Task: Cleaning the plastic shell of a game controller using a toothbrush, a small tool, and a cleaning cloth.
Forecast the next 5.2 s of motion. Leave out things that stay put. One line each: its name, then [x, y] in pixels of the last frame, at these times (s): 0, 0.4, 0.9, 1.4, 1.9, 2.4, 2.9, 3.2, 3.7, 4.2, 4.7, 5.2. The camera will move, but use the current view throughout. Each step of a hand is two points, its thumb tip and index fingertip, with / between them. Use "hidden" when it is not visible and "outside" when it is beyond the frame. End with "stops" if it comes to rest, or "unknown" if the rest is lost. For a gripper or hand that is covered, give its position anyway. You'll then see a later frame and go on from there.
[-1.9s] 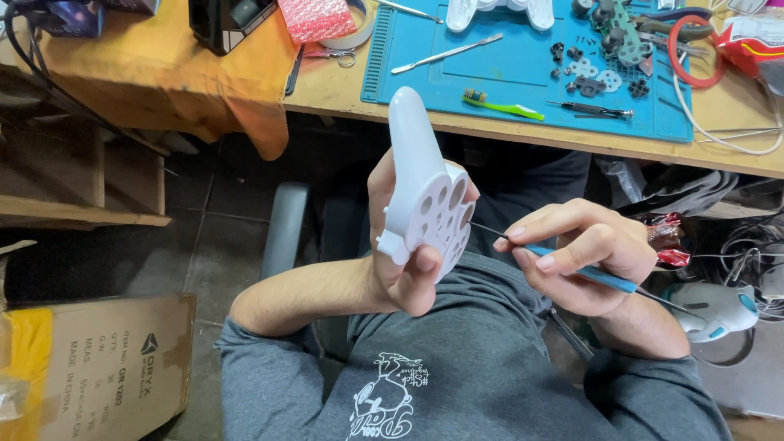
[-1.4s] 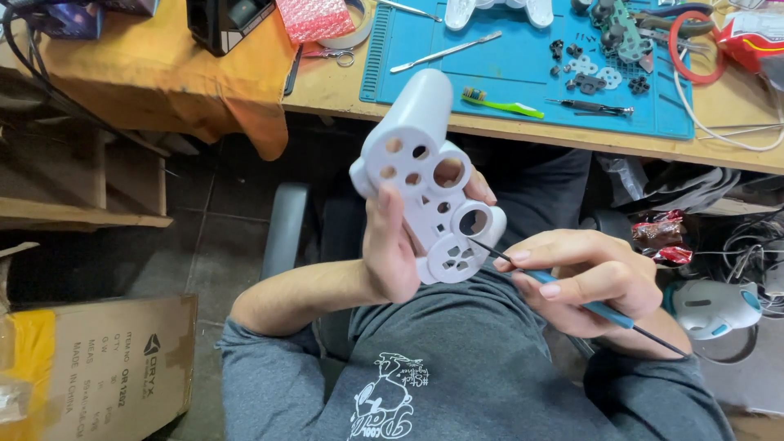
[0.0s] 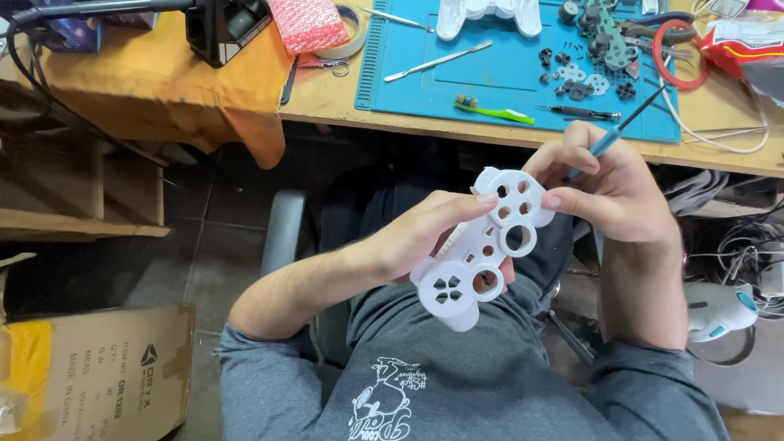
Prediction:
white controller front shell: [483, 245] [497, 193] [474, 174] [437, 192] [458, 199] [448, 205] [442, 200] [466, 208] [477, 215] stops
blue-handled metal pick tool: [597, 149] [618, 110] [571, 131] [579, 157] [656, 184] [678, 176] [659, 181] [653, 250] [634, 259] [627, 260] [624, 265] [621, 268]
left hand: [493, 195]/[513, 249] [407, 161]/[502, 125] [490, 249]/[454, 123] [485, 236]/[456, 135] [467, 222]/[508, 149] [448, 235]/[507, 155] [448, 227]/[497, 144] [474, 235]/[513, 173] [479, 239]/[519, 200] [477, 240]/[518, 203] [470, 235]/[522, 200] [471, 235]/[520, 203]
right hand: [546, 193]/[588, 173] [582, 152]/[603, 142] [533, 162]/[558, 168] [610, 125]/[571, 169] [667, 177]/[619, 190] [647, 180]/[666, 162] [622, 189]/[673, 183] [619, 254]/[663, 247] [598, 258]/[639, 268] [592, 265]/[629, 273] [590, 276]/[621, 280] [591, 291]/[620, 283]

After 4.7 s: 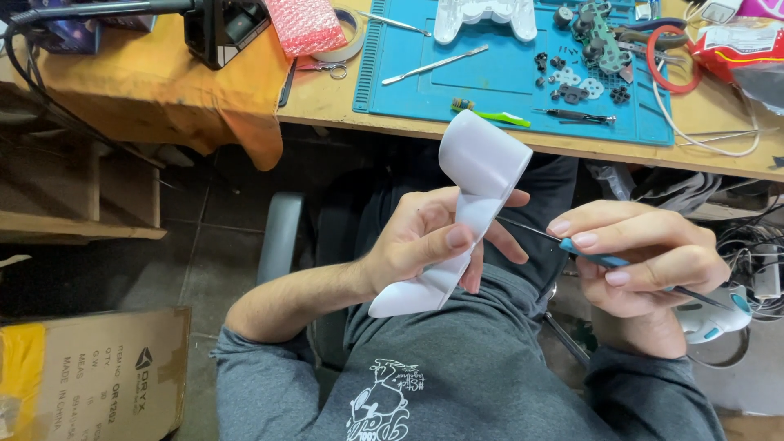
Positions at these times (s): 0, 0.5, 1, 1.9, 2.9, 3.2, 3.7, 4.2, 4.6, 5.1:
white controller front shell: [472, 214] [472, 214] [472, 214] [465, 221] stops
blue-handled metal pick tool: [621, 265] [619, 267] [614, 271] [610, 275] [603, 276] [604, 277] [600, 277] [597, 282] [600, 277] [599, 273]
left hand: [469, 234]/[520, 200] [469, 234]/[518, 204] [469, 234]/[513, 209] [468, 243]/[507, 213] [463, 254]/[506, 199] [465, 257]/[505, 206] [460, 252]/[506, 197] [464, 251]/[511, 182] stops
right hand: [588, 276]/[618, 280] [588, 290]/[617, 282] [592, 299]/[614, 287] [592, 295]/[609, 290] [584, 301]/[605, 292] [576, 295]/[607, 292] [652, 321]/[600, 293] [648, 320]/[601, 297] [610, 309]/[600, 293] [572, 281]/[603, 288]

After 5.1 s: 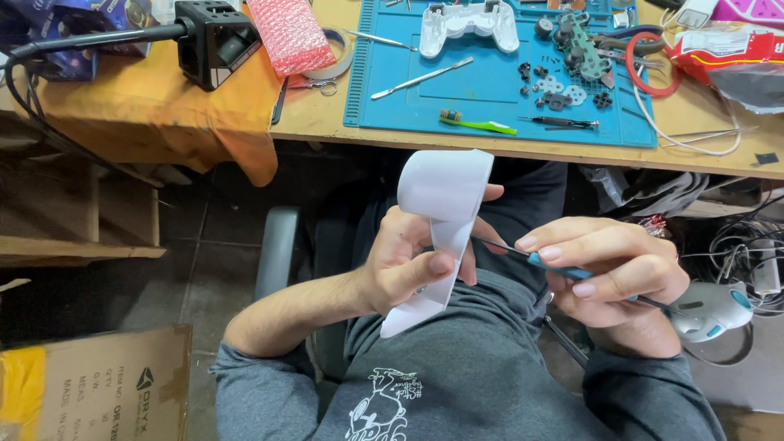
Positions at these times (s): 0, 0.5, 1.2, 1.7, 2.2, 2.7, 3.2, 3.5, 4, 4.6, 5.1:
blue-handled metal pick tool: [582, 277] [587, 276] [591, 272] [593, 271] [597, 271] [596, 275] [582, 291] [585, 296] [582, 301] [583, 294] [594, 269]
left hand: [451, 260]/[492, 196] [445, 251]/[501, 209] [456, 250]/[496, 217] [456, 244]/[500, 212] [458, 243]/[503, 216] [450, 238]/[508, 223] [449, 245]/[503, 217] [449, 251]/[498, 217] [443, 255]/[501, 198] [446, 257]/[500, 216] [447, 219]/[509, 229]
right hand: [556, 286]/[586, 292] [560, 281]/[592, 290] [564, 281]/[594, 288] [562, 273]/[596, 282] [565, 270]/[601, 282] [564, 273]/[599, 285] [669, 342]/[587, 302] [674, 346]/[589, 307] [674, 349]/[587, 311] [666, 341]/[586, 305] [568, 265]/[597, 277]

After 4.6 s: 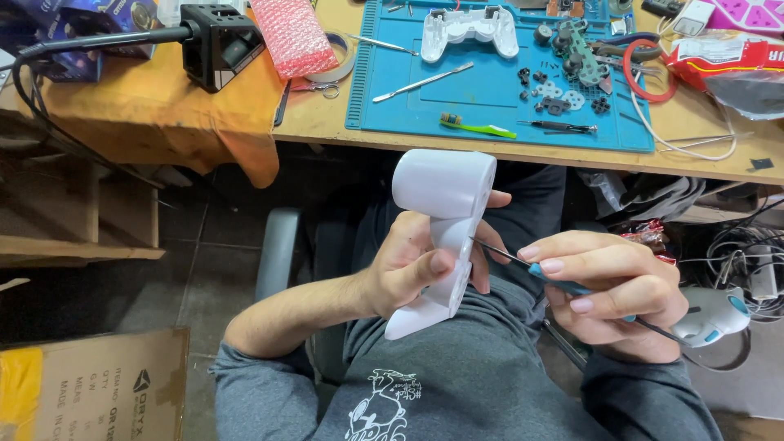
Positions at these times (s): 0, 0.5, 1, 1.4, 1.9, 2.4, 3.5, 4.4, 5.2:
white controller front shell: [448, 238] [455, 233] [437, 210] [419, 198] [426, 201] [443, 207] [453, 214] [445, 202] [461, 212]
blue-handled metal pick tool: [581, 293] [591, 267] [667, 190] [519, 87] [502, 104] stops
green toothbrush: [479, 127] [479, 127] [479, 127] [479, 127] [483, 130] [539, 120] [512, 218] [571, 174] [543, 207]
left hand: [447, 258]/[500, 218] [448, 221]/[508, 232] [421, 182]/[487, 204] [402, 177]/[468, 178] [410, 184]/[476, 179] [432, 205]/[496, 162] [423, 218]/[492, 230] [452, 220]/[469, 223] [468, 227]/[477, 212]
right hand: [662, 341]/[584, 306] [566, 266]/[595, 279] [641, 185]/[693, 173] [522, 107]/[522, 85] [478, 127]/[486, 122] [554, 132]/[550, 120] [522, 211]/[530, 207] [576, 183]/[580, 177] [550, 209]/[553, 206]

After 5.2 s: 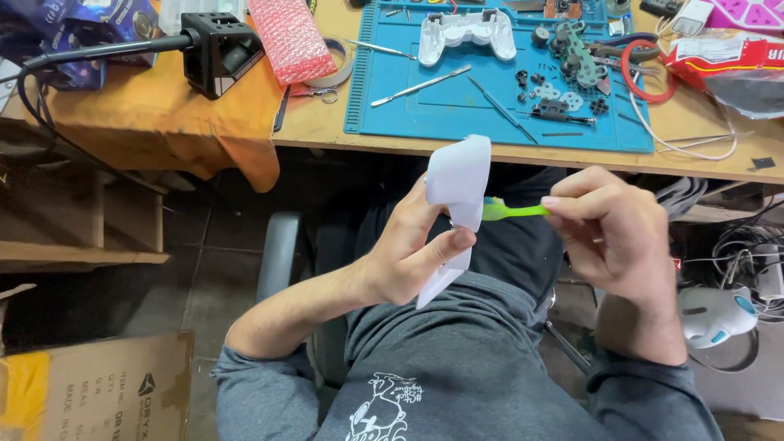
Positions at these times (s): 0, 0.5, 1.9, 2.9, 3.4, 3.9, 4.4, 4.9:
white controller front shell: [461, 214] [458, 210] [460, 214] [483, 207] [458, 222] [449, 222] [439, 206] [494, 224]
green toothbrush: [539, 209] [550, 204] [529, 207] [546, 218] [511, 207] [537, 170] [562, 130] [491, 110]
left hand: [468, 230]/[477, 215] [465, 227]/[476, 229] [462, 225]/[490, 180] [469, 243]/[452, 142] [433, 186]/[519, 205] [422, 186]/[522, 214] [409, 175]/[513, 198] [493, 220]/[502, 227]
right hand: [550, 210]/[553, 208] [566, 199]/[569, 210] [545, 209]/[536, 204] [585, 216]/[561, 209] [543, 197]/[530, 193] [558, 174]/[567, 173] [579, 148]/[586, 147] [516, 114]/[499, 102]

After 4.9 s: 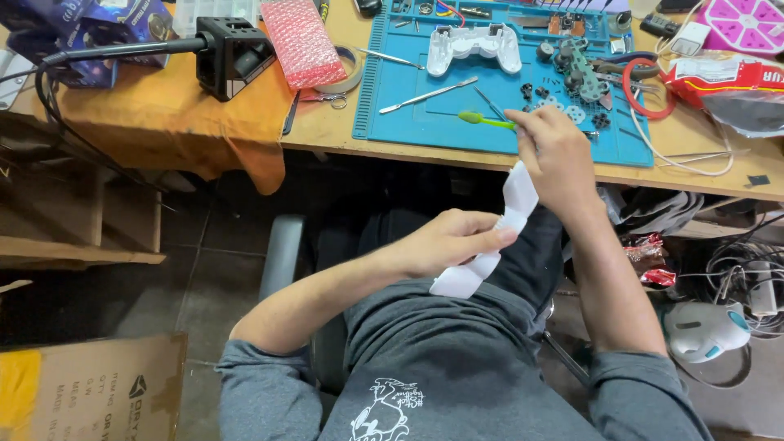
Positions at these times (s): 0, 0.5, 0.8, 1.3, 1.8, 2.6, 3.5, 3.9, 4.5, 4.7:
white controller front shell: [500, 235] [482, 202] [464, 181] [442, 168] [493, 216] [478, 242] [434, 212] [397, 210] [445, 196] [444, 188]
green toothbrush: [500, 124] [482, 128] [476, 128] [476, 128] [476, 128] [476, 128] [476, 128] [476, 128] [476, 128] hidden
green cleaning cloth: hidden hidden outside outside outside outside outside [496, 264] [474, 201] [478, 193]
left hand: [500, 231]/[507, 238] [500, 228]/[494, 179] [491, 206]/[472, 141] [469, 198]/[456, 121] [504, 242]/[521, 187] [478, 233]/[490, 222] [438, 218]/[461, 183] [408, 250]/[436, 177] [451, 219]/[467, 165] [445, 196]/[463, 152]
right hand: [524, 129]/[508, 117] [499, 127]/[494, 116] [514, 155]/[478, 151] [490, 206]/[482, 186] [735, 28]/[738, 21] outside [758, 42]/outside [507, 207]/[495, 197] [498, 158]/[492, 131] [619, 12]/[616, 14]

